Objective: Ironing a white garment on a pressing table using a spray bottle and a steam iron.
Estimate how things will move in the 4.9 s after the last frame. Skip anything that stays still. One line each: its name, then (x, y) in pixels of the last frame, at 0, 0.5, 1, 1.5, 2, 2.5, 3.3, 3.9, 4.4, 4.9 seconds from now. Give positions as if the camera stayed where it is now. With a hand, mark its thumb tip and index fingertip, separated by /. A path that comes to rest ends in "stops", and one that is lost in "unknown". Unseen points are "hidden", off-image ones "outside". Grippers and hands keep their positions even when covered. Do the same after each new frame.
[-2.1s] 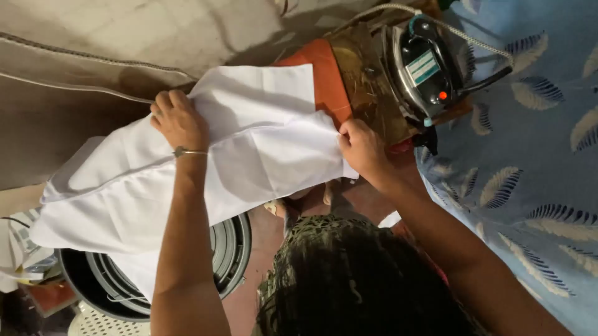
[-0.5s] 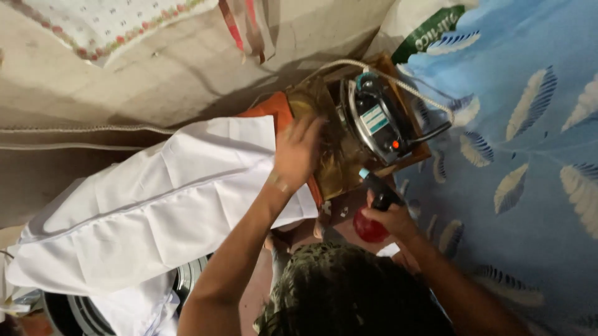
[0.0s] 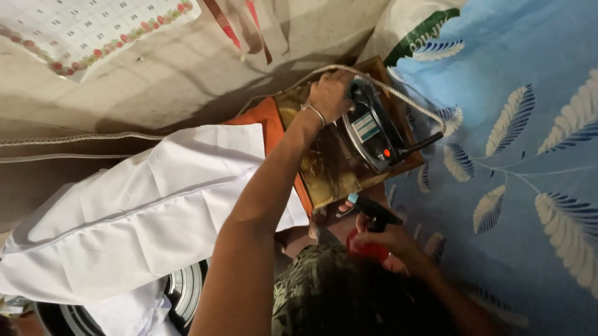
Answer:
white garment: (154, 210) (154, 210) (137, 226) (114, 242) (117, 246) (125, 240) (137, 230) stops
red spray bottle: (371, 233) (363, 229) (332, 223) (335, 232) (324, 186) (318, 158) (344, 199) (350, 207) (332, 213) (309, 217)
left hand: (353, 105)/(354, 76) (349, 108)/(346, 85) (224, 224)/(218, 220) (259, 205)/(258, 195) (259, 215)/(261, 204) (270, 218)/(269, 197) (296, 207)/(278, 186) (313, 210)/(299, 182) (293, 213)/(274, 188) (272, 215)/(242, 192)
right hand: (349, 241)/(356, 232) (342, 240)/(347, 230) (309, 223)/(315, 221) (312, 232)/(302, 213) (296, 187)/(289, 169) (285, 154)/(281, 133) (325, 209)/(310, 184) (327, 206)/(318, 198) (307, 215)/(298, 208) (284, 220)/(276, 214)

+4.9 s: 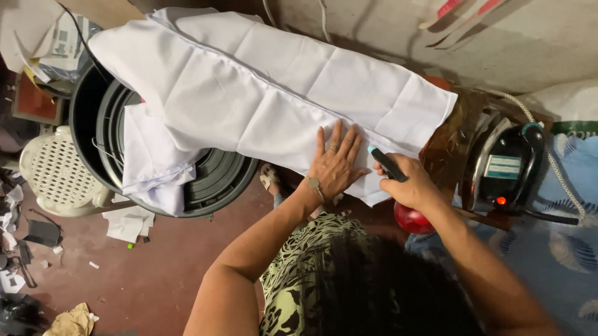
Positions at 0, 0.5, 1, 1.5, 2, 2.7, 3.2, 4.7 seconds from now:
white garment: (276, 98) (269, 96) (268, 94) (265, 93) (261, 95) (259, 93) (253, 91) (293, 114)
red spray bottle: (406, 198) (388, 188) (378, 182) (352, 165) (328, 150) (293, 127) (273, 113) (364, 183)
left hand: (368, 172)/(361, 135) (347, 155)/(335, 121) (343, 151)/(323, 114) (319, 137)/(295, 100) (300, 128)/(274, 92) (269, 105)/(244, 68) (248, 91)/(222, 54) (298, 145)/(285, 108)
right hand: (384, 184)/(379, 174) (369, 175)/(364, 163) (356, 168)/(350, 158) (327, 155)/(324, 147) (301, 139)/(302, 132) (267, 114)/(269, 109) (245, 97)/(247, 93) (342, 175)/(332, 161)

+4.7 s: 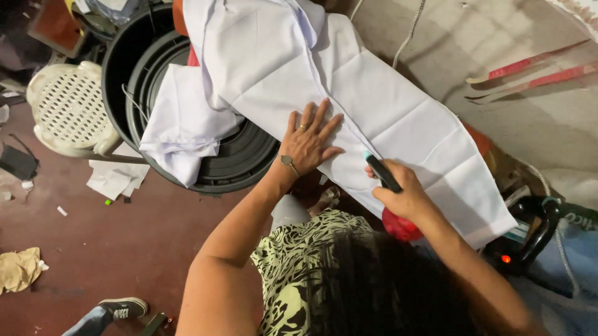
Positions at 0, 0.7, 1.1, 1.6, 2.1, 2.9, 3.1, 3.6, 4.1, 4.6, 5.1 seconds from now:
white garment: (348, 121) (341, 104) (337, 103) (335, 100) (335, 100) (351, 114) (353, 113) (351, 114) (351, 113) (347, 112) (347, 108)
red spray bottle: (396, 205) (364, 161) (350, 149) (350, 142) (360, 155) (371, 179) (371, 175) (362, 162) (363, 159) (361, 157) (353, 132)
left hand: (345, 151)/(341, 114) (334, 138)/(330, 95) (327, 119)/(322, 74) (320, 104)/(318, 65) (312, 93)/(318, 57) (337, 150)/(341, 114) (338, 151)/(337, 111) (337, 144)/(333, 98) (328, 127)/(321, 78) (324, 121)/(316, 75) (321, 120)/(320, 74)
right hand: (377, 192)/(370, 176) (343, 142)/(341, 134) (335, 131)/(331, 118) (331, 121)/(330, 105) (333, 138)/(340, 119) (351, 161)/(349, 150) (351, 154)/(350, 147) (340, 142)/(339, 132) (340, 147)/(339, 105) (341, 140)/(337, 125) (330, 107)/(326, 90)

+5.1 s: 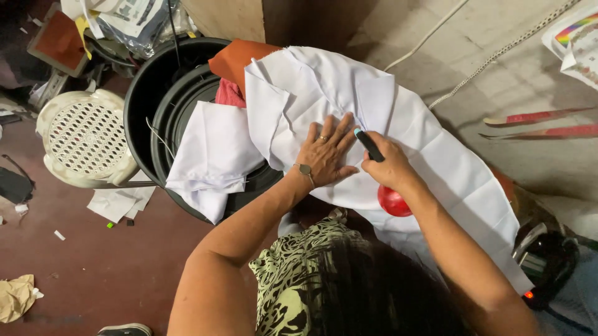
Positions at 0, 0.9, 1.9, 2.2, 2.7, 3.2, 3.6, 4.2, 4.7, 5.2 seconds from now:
left hand: (359, 171)/(357, 126) (352, 171)/(352, 124) (350, 168)/(352, 123) (340, 139)/(335, 97) (319, 154)/(319, 135) (330, 169)/(339, 155) (335, 175)/(338, 152) (341, 177)/(342, 139) (342, 177)/(346, 142) (342, 178)/(347, 140)
right hand: (366, 158)/(361, 139) (369, 171)/(367, 160) (363, 158)/(358, 126) (362, 156)/(358, 127) (369, 179)/(353, 152) (371, 178)/(354, 153) (371, 176)/(357, 151) (373, 175)/(358, 151) (361, 167)/(357, 163) (359, 165)/(358, 160)

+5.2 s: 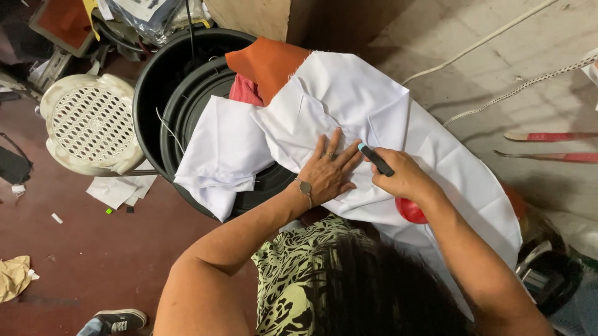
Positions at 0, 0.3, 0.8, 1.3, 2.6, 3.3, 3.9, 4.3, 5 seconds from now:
white garment: (392, 173) (391, 172) (391, 170) (389, 165) (390, 164) (387, 161) (383, 161) (381, 160) (378, 157)
red spray bottle: (402, 191) (401, 190) (396, 187) (388, 178) (388, 177) (387, 174) (374, 159) (372, 162) (364, 148)
left hand: (356, 187)/(364, 150) (355, 186)/(365, 148) (356, 186)/(365, 150) (355, 187)/(364, 151) (342, 152)/(334, 122) (344, 152)/(334, 117) (344, 150)/(326, 108) (340, 148)/(319, 103) (339, 145)/(317, 99)
right hand: (375, 177)/(375, 172) (375, 174)/(372, 169) (369, 171)/(369, 166) (362, 163)/(354, 151) (366, 164)/(352, 134) (365, 161)/(353, 149) (348, 145)/(342, 134) (346, 143)/(338, 134) (337, 133)/(337, 125)

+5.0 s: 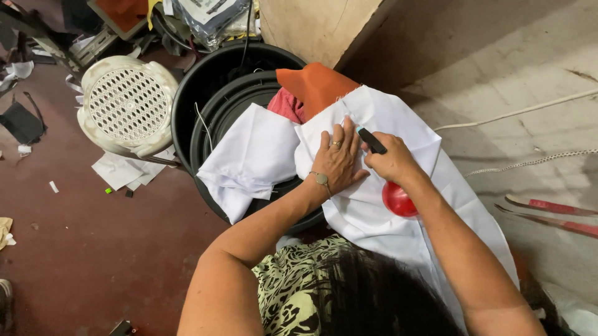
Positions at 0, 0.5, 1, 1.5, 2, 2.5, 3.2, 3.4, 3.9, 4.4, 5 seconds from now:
white garment: (404, 191) (401, 188) (406, 195) (401, 198) (407, 204) (406, 202) (407, 202) (406, 198) stops
red spray bottle: (392, 180) (391, 168) (402, 171) (445, 295) (447, 286) (461, 289) (463, 326) (467, 332) outside outside outside
left hand: (368, 172)/(357, 127) (369, 173)/(360, 125) (370, 164)/(361, 118) (376, 158)/(384, 142) (407, 168)/(410, 139) (420, 226)/(433, 207) (433, 232)/(443, 190) (434, 219)/(445, 179) (428, 249)/(453, 230) (418, 266)/(458, 232) (435, 221)/(461, 179)
right hand: (370, 161)/(370, 154) (365, 144)/(365, 141) (383, 155)/(377, 140) (433, 273)/(431, 255) (434, 264)/(431, 249) (452, 264)/(451, 250) (458, 298)/(460, 288) (461, 309)/(463, 296) (453, 332)/(453, 309) (447, 327)/(450, 306) outside/(473, 332)

